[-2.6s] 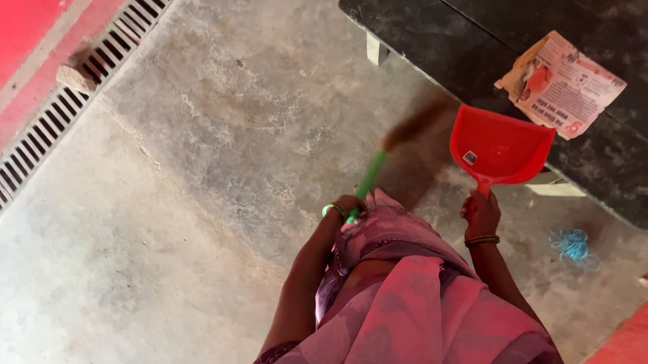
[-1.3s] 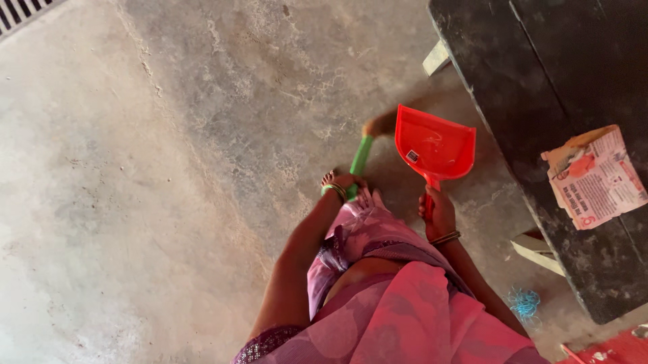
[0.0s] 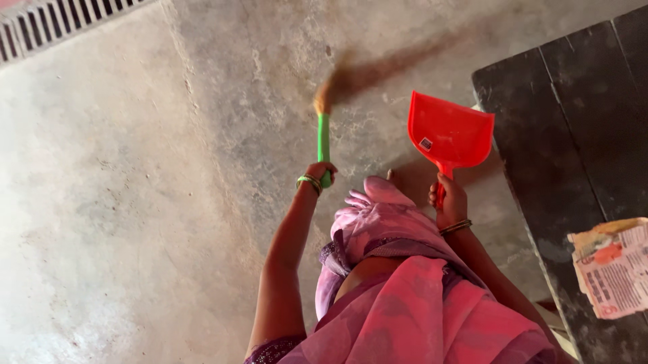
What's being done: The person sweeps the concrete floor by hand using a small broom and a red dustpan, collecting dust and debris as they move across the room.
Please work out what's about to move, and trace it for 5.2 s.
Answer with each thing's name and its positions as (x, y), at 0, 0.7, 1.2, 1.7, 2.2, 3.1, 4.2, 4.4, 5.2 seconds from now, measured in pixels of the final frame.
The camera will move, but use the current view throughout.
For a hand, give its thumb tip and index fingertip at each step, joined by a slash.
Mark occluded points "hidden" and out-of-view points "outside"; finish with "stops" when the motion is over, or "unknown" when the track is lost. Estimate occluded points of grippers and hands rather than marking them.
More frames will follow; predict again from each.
grass broom with green handle: (323, 117) (455, 97) (391, 38) outside (383, 16) outside (331, 108) (365, 116) outside
red plastic dustpan: (451, 134) (542, 55) (546, 46) outside outside outside outside outside outside
left hand: (337, 166)/(334, 168) (411, 152)/(407, 155) (396, 93)/(393, 95) (401, 63)/(401, 56) (363, 57)/(360, 59) (380, 14)/(376, 15) (365, 81)/(365, 87) (375, 97)/(377, 99) outside
right hand: (442, 174)/(438, 181) (518, 101)/(513, 103) (521, 88)/(517, 92) (499, 17)/(496, 22) outside outside outside outside outside

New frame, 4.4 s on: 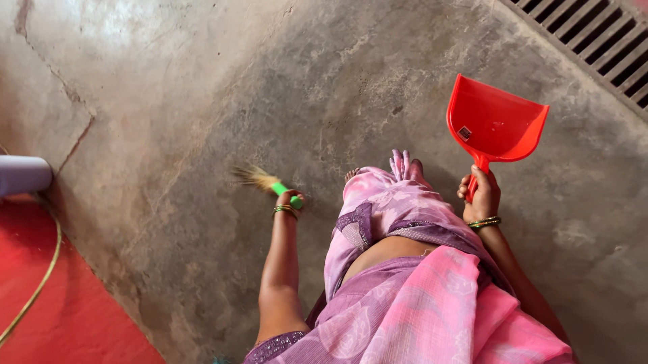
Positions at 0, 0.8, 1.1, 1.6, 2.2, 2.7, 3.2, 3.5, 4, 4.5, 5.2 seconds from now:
grass broom with green handle: (275, 186) (421, 61) (321, 62) (322, 94) (309, 39) (347, 34) outside (357, 8) outside (437, 11) outside
red plastic dustpan: (495, 122) (435, 97) (351, 85) (332, 117) (320, 78) (340, 68) outside outside outside outside outside
left hand: (300, 186)/(299, 188) (399, 166)/(397, 150) (365, 154)/(354, 142) (348, 163)/(350, 162) (322, 148)/(319, 133) (336, 116)/(339, 118) (368, 59)/(365, 46) (367, 40)/(368, 44) (377, 6)/outside outside/(353, 9) outside
right hand: (477, 166)/(475, 167) (432, 143)/(431, 144) (364, 132)/(364, 131) (342, 136)/(343, 142) (319, 120)/(319, 127) (331, 96)/(329, 105) (365, 39)/(368, 47) (366, 15)/(364, 16) outside outside outside

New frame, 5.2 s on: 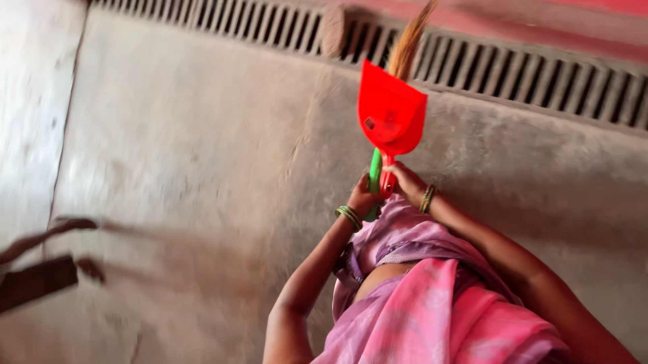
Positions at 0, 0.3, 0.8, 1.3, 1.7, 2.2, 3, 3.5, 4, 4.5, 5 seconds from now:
grass broom with green handle: (398, 71) (363, 163) (319, 207) (293, 145) (232, 165) (231, 243) (231, 58) (175, 196) (192, 141) (159, 104) (118, 188)
red plastic dustpan: (390, 113) (380, 141) (363, 167) (341, 122) (278, 133) (231, 104) outside (177, 34) (140, 23) (117, 73) (104, 128)
left hand: (384, 193)/(371, 170) (393, 212)/(381, 196) (366, 235)/(363, 236) (334, 203)/(327, 199) (306, 218)/(290, 210) (282, 248)/(278, 251) (286, 136)/(272, 128) (238, 198)/(233, 202) (229, 153)/(231, 155) (189, 142)/(186, 136) (170, 183)/(170, 189)
right hand: (386, 166)/(382, 167) (393, 178)/(390, 185) (385, 191)/(388, 198) (362, 152)/(366, 153) (307, 168)/(310, 162) (261, 157)/(262, 141) (231, 57)/(231, 39) (215, 82)/(212, 68) (177, 73)/(176, 58) (156, 110)/(152, 94) (136, 138)/(137, 132)

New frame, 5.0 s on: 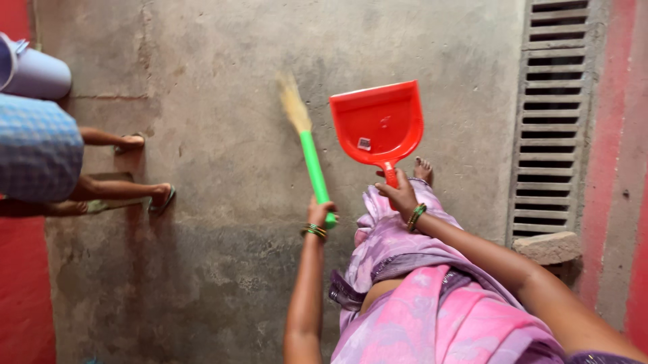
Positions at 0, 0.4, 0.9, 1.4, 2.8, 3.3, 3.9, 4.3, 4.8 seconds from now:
grass broom with green handle: (306, 133) (409, 134) (452, 36) (356, 24) outside outside outside outside outside
red plastic dustpan: (379, 125) (442, 96) (407, 51) (340, 64) outside outside outside outside outside
left hand: (333, 207)/(324, 197) (398, 176)/(397, 163) (422, 161)/(412, 135) (376, 120)/(374, 112) (329, 47)/(326, 45) outside outside outside outside
right hand: (378, 183)/(384, 168) (424, 149)/(434, 142) (420, 109)/(422, 101) (358, 97)/(357, 97) outside outside outside outside outside

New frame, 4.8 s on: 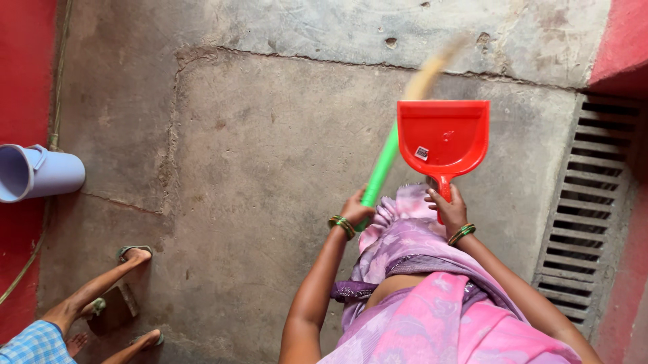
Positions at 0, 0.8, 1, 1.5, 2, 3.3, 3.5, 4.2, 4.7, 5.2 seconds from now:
grass broom with green handle: (395, 131) (465, 109) (459, 87) (307, 16) (376, 29) outside outside outside outside outside
red plastic dustpan: (442, 139) (483, 59) (493, 37) (464, 27) outside outside outside outside outside outside
left hand: (374, 213)/(368, 185) (446, 161)/(440, 145) (444, 138)/(435, 117) (335, 91)/(323, 81) (371, 91)/(368, 89) (424, 9)/(416, 4) outside outside outside outside
right hand: (433, 190)/(436, 184) (478, 111)/(479, 107) (484, 96)/(485, 93) (462, 79)/(463, 77) outside outside outside outside outside outside

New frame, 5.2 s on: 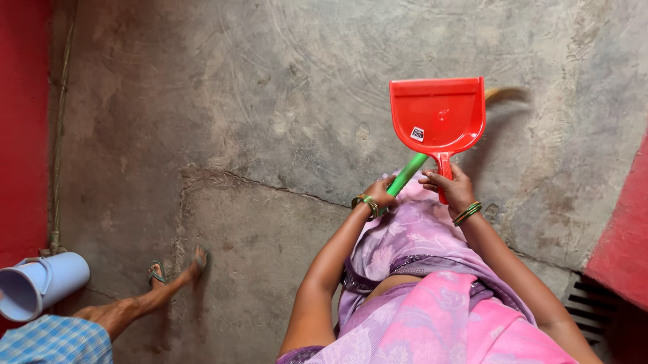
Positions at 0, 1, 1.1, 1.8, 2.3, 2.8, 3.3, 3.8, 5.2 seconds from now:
grass broom with green handle: (421, 158) (569, 81) (586, 72) outside outside outside (601, 111) (533, 30) (584, 276)
red plastic dustpan: (438, 117) (595, 17) (608, 7) outside (641, 104) (625, 98) (585, 165) (573, 220) (545, 306)
left hand: (393, 204)/(392, 177) (483, 136)/(483, 113) (487, 134)/(490, 110) (459, 21)/(454, 16) (506, 12)/outside outside (481, 93)/(504, 88) (443, 87)/(454, 64) (525, 222)/(534, 225)
right hand: (431, 173)/(433, 164) (555, 73)/(557, 68) (561, 66)/(564, 62) (605, 102)/(608, 105) (575, 120)/(581, 124) (562, 116)/(566, 120) (527, 161)/(531, 167) (514, 211)/(519, 215) (513, 281)/(509, 280)

